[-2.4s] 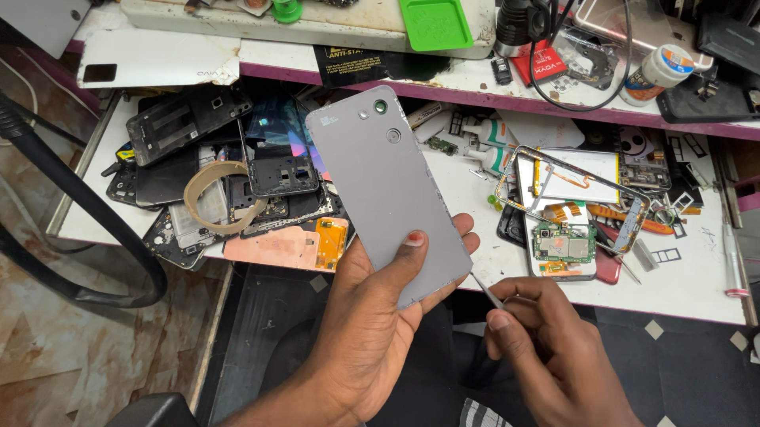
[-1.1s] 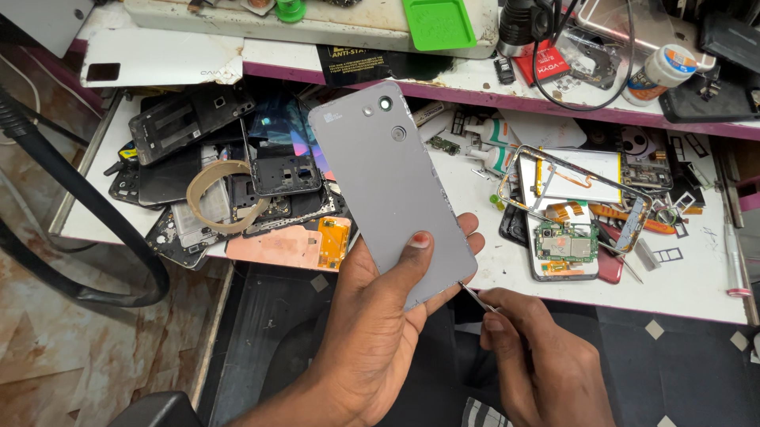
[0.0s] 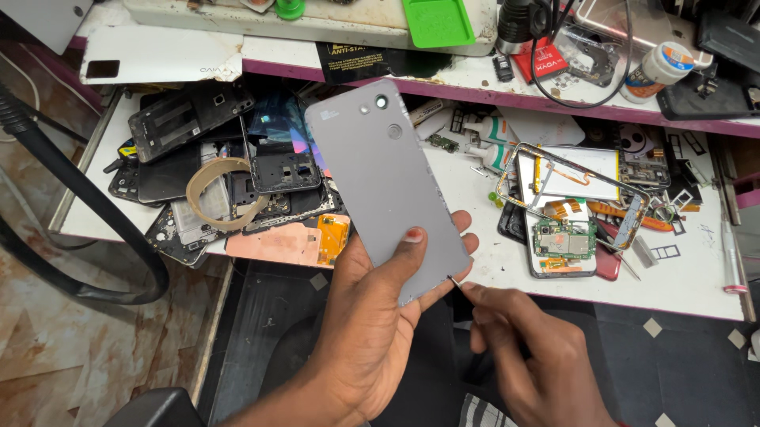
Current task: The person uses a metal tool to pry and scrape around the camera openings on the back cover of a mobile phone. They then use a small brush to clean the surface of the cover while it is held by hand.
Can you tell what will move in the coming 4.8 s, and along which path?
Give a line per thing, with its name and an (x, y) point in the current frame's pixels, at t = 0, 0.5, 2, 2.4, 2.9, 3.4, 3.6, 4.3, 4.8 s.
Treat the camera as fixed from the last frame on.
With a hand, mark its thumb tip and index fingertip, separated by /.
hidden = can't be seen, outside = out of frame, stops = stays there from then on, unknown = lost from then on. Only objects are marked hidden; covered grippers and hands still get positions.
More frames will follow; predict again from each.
thin metal pry tool: (461, 288) (465, 286) (457, 295) (450, 295) (465, 287) (454, 290) (467, 276) (458, 281) (446, 293)
left hand: (419, 227)/(436, 210) (420, 229)/(433, 207) (420, 228)/(439, 209) (418, 229)/(434, 210) (419, 227)/(436, 207) (418, 221)/(427, 194) (417, 225)/(425, 195) (415, 223)/(428, 199) (412, 228)/(415, 196)
right hand: (490, 323)/(472, 293) (487, 313)/(477, 281) (492, 324)/(473, 292) (483, 323)/(467, 293) (489, 314)/(474, 280) (487, 321)/(470, 284) (496, 315)/(480, 275) (487, 319)/(472, 279) (482, 325)/(461, 285)

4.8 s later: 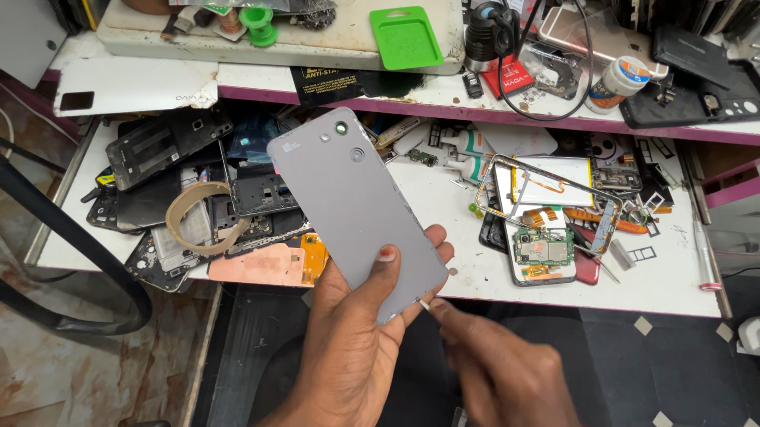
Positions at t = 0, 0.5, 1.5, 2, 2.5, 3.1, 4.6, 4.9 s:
thin metal pry tool: (427, 307) (430, 306) (433, 301) (434, 298) (438, 321) hidden (416, 331) (425, 321)
left hand: (388, 248)/(393, 215) (385, 252)/(395, 216) (383, 255)/(395, 227) (386, 244)/(398, 215) (387, 247)/(399, 215) (402, 249)/(410, 223) (398, 252)/(402, 210) (395, 251)/(402, 212)
right hand: (464, 337)/(442, 299) (467, 330)/(449, 296) (471, 326)/(453, 291) (467, 330)/(450, 290) (455, 333)/(450, 324) (479, 306)/(481, 289) (446, 341)/(441, 322) (447, 341)/(442, 319)

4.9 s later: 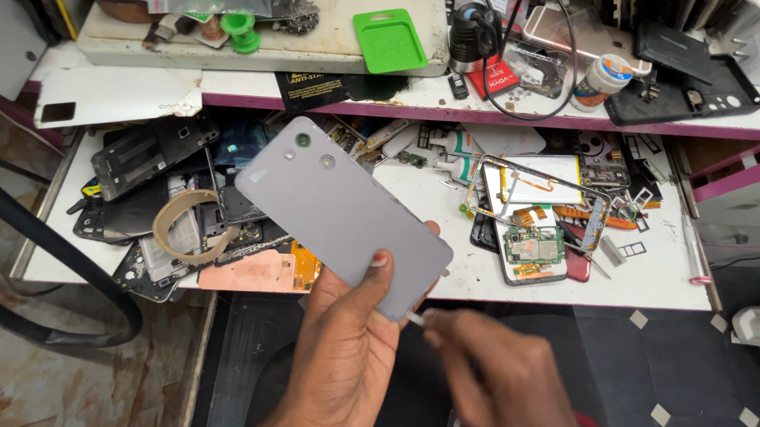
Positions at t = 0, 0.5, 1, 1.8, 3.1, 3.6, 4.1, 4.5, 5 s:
thin metal pry tool: (418, 321) (411, 332) (412, 332) (434, 318) (429, 318) (427, 314) (434, 307) (419, 326) (421, 320)
left hand: (384, 253)/(392, 213) (385, 258)/(388, 213) (394, 264)/(398, 221) (389, 256)/(396, 224) (392, 246)/(390, 210) (381, 263)/(384, 227) (385, 257)/(390, 220) (385, 258)/(389, 223) (389, 258)/(389, 216)
right hand: (441, 341)/(435, 319) (435, 349)/(427, 327) (436, 349)/(431, 330) (448, 337)/(446, 321) stops

